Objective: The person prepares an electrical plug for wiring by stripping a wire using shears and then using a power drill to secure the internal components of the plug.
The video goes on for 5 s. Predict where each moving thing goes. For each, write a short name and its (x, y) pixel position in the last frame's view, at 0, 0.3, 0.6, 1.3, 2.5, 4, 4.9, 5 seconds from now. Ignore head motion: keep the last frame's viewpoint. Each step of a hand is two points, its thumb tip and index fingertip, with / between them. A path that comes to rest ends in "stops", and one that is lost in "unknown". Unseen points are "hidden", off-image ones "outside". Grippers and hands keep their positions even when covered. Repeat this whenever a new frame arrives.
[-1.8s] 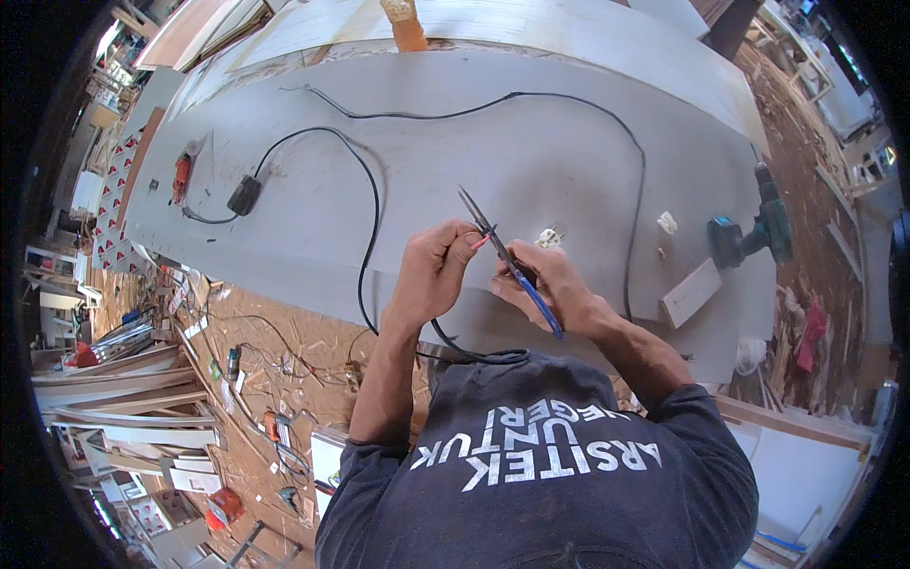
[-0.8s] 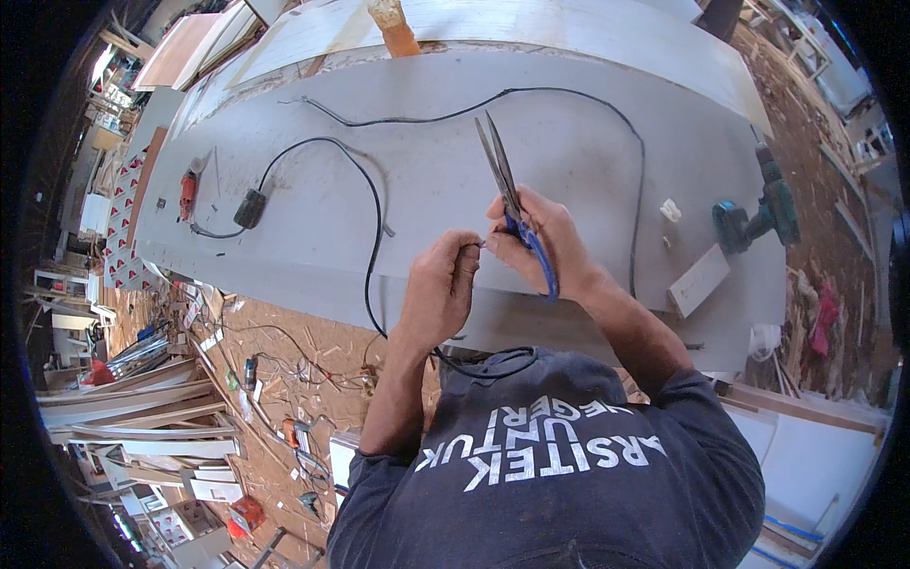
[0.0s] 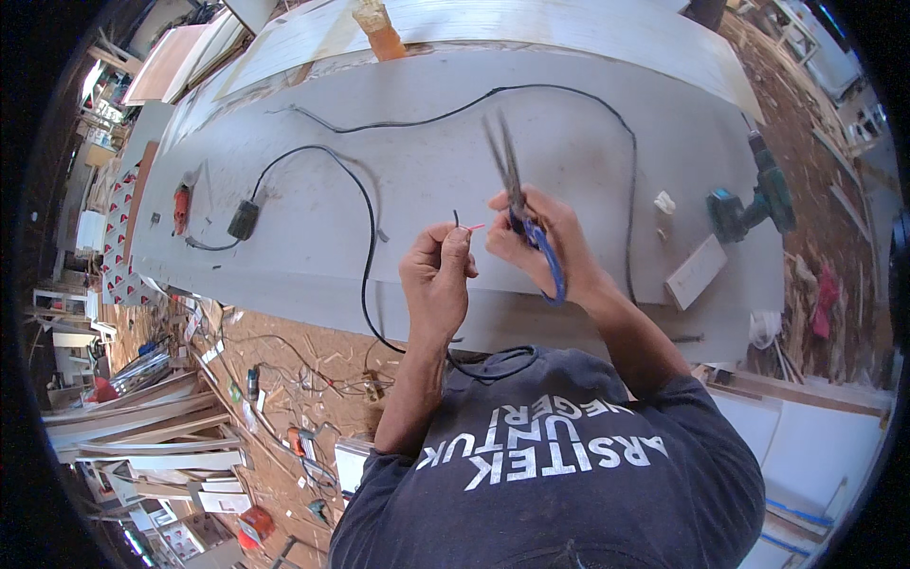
blue-handled shears: (522, 218) (506, 264) (502, 268) (505, 270) (608, 235) (649, 256) stops
black cable with inline box: (370, 256) (368, 258) (368, 258) (373, 255) (376, 249) (383, 216) (375, 246) (373, 247)
left hand: (462, 230)/(471, 235) (456, 224)/(462, 228) (455, 226)/(462, 233) (456, 232)/(461, 241) (463, 227)/(465, 241) (454, 218)/(458, 232) (482, 240)/(478, 248) (480, 242)/(475, 247)
right hand: (491, 235)/(497, 211) (486, 279)/(486, 262) (477, 285)/(486, 262) (474, 288)/(490, 274) (605, 250)/(616, 231) (481, 231)/(492, 225) (505, 239)/(505, 227) (500, 235)/(511, 231)

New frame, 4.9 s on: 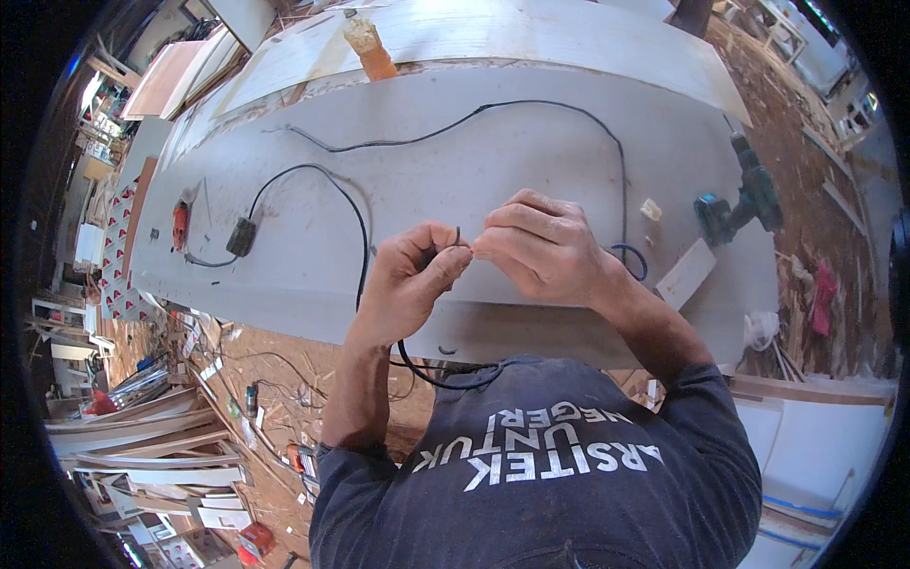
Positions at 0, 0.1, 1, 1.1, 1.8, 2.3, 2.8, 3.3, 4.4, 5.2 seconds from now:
blue-handled shears: (626, 260) (626, 260) (626, 260) (626, 260) (626, 260) (626, 260) (626, 260) (600, 255) (562, 284) (551, 296)
left hand: (465, 251)/(462, 260) (464, 254)/(459, 258) (466, 257)/(460, 261) (472, 255)/(463, 253) (475, 255)/(469, 261) (469, 257)/(465, 268) (481, 242)/(484, 238) (455, 229)/(459, 229) (504, 234)/(509, 257) (504, 255)/(505, 269)
right hand: (487, 250)/(485, 238) (482, 247)/(492, 242) (483, 254)/(495, 249) (481, 246)/(492, 252) (489, 249)/(497, 246) (494, 260)/(501, 249) (502, 235)/(512, 246) (608, 263)/(617, 249) (538, 314)/(533, 270) (527, 328)/(534, 285)

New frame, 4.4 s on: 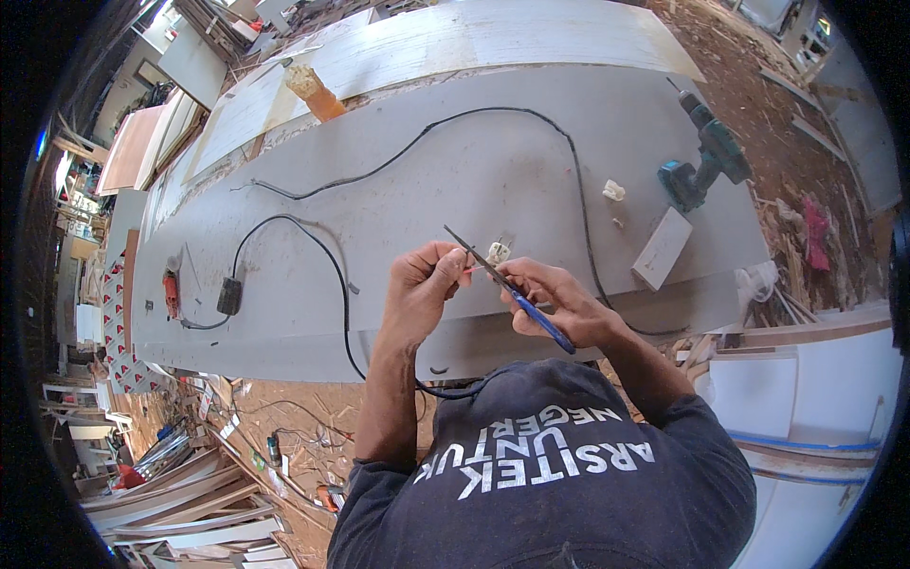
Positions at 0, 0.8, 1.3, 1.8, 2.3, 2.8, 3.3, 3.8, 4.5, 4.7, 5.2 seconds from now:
blue-handled shears: (513, 292) (507, 305) (512, 309) (522, 300) (521, 306) (564, 239) (595, 245) stops
black cable with inline box: (346, 302) (346, 305) (347, 302) (351, 302) (352, 302) (350, 308) (361, 308) (364, 312) (352, 309) stops
left hand: (458, 252)/(468, 272) (463, 271)/(468, 285) (453, 290)/(456, 300) (470, 279)/(474, 279) (475, 284)/(478, 285) (483, 276)/(488, 280) (487, 277)/(489, 284) (498, 284)/(491, 284) (499, 283)/(501, 280) (506, 283)/(506, 275) (507, 285)/(507, 282)
right hand: (507, 322)/(497, 280) (498, 338)/(500, 294) (534, 321)/(491, 323) (517, 343)/(515, 283) (526, 339)/(500, 303) (562, 259)/(574, 231) (521, 287)/(513, 279) (519, 284)/(529, 286) (520, 269)/(518, 284) (520, 267)/(522, 279) (527, 270)/(523, 262)

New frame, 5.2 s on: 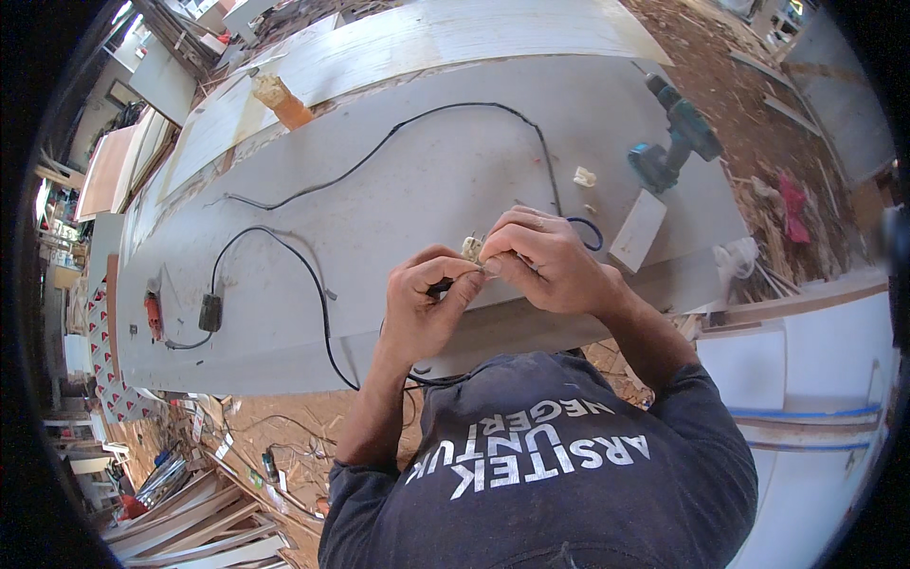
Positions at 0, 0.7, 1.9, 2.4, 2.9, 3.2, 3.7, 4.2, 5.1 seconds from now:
black cable with inline box: (326, 316) (324, 314) (326, 316) (324, 317) (324, 313) (326, 312) (324, 313) (326, 314) (320, 296)
left hand: (479, 277)/(480, 274) (469, 270)/(465, 265) (471, 274)/(463, 268) (468, 287)/(467, 278) (450, 273)/(454, 277) (454, 277)/(455, 283) (436, 265)/(433, 266) (431, 249)/(437, 248) (478, 228)/(475, 207)
right hand: (498, 260)/(494, 252) (490, 245)/(486, 244) (481, 270)/(475, 268) (477, 267)/(478, 262) (476, 269)/(466, 251) (471, 270)/(474, 266) (493, 235)/(484, 210) (456, 264)/(452, 251) (532, 270)/(527, 272)

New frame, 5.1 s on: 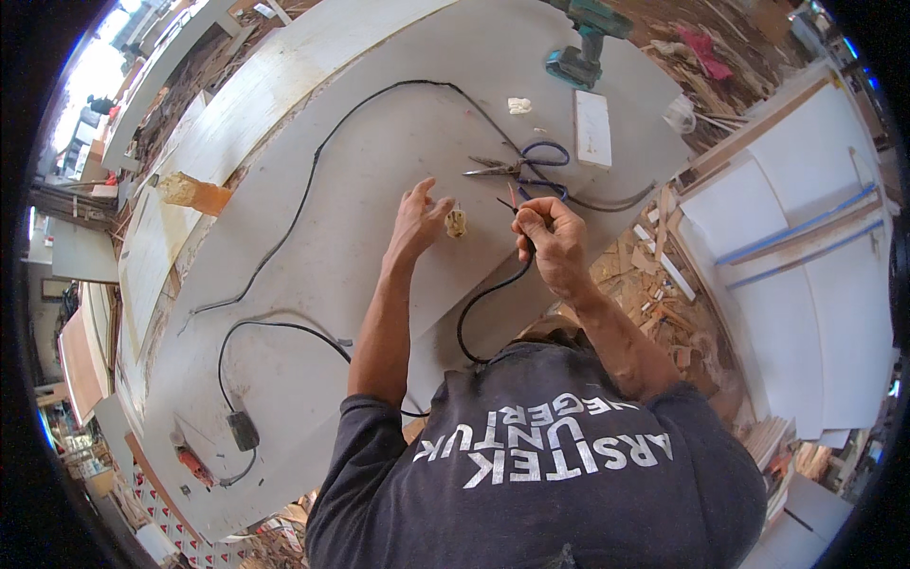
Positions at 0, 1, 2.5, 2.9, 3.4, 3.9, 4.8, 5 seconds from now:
black cable with inline box: (338, 349) (337, 364) (319, 359) (315, 354) stops
white electrical plug body: (455, 222) (453, 208) (449, 224) (426, 233) hidden hidden hidden hidden
left hand: (445, 203)/(430, 186) (425, 188)/(447, 185) (427, 203)/(441, 199) (415, 212)/(423, 211) (427, 234)/(413, 227) (434, 222)/(444, 221) (452, 246)/(455, 249) (452, 246)/(455, 252)
right hand: (523, 209)/(518, 213) (483, 248)/(487, 238) (474, 241)/(476, 238) (466, 240)/(468, 235) (460, 239)/(462, 222) (448, 248)/(453, 230) (466, 243)/(470, 237) (465, 244)/(465, 235)

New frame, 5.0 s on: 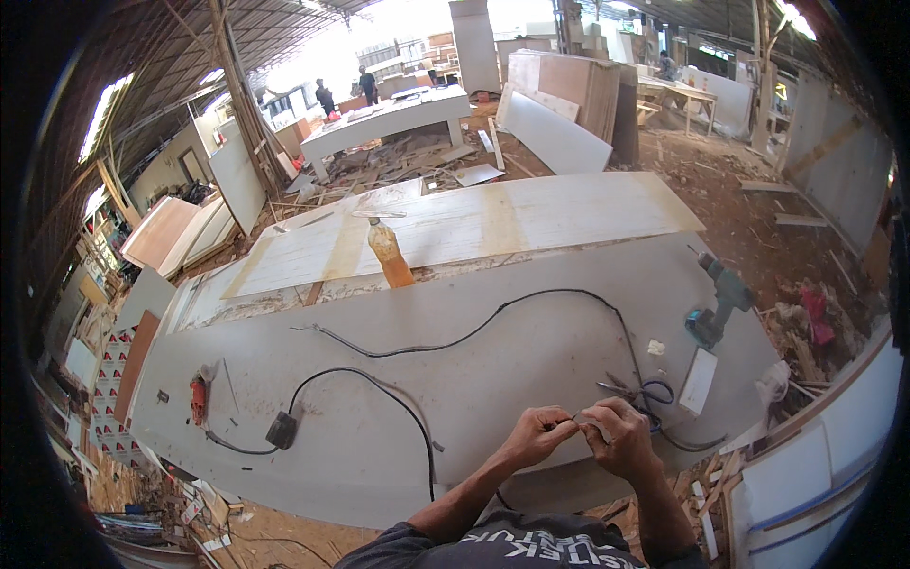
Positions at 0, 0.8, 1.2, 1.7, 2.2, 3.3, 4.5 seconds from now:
black cable with inline box: (425, 434) (439, 447) (442, 451) (437, 446) (431, 440) (432, 444) (444, 449)
left hand: (574, 424)/(571, 430) (574, 429)/(570, 437) (578, 429)/(571, 439) (574, 429)/(571, 437) (556, 426)/(558, 434) (571, 433)/(568, 438) (564, 434)/(564, 436)
right hand: (587, 425)/(591, 419) (654, 563)/(619, 551) outside (625, 558)/(604, 568) (574, 439)/(574, 426) (580, 437)/(585, 438) (576, 439)/(586, 428)

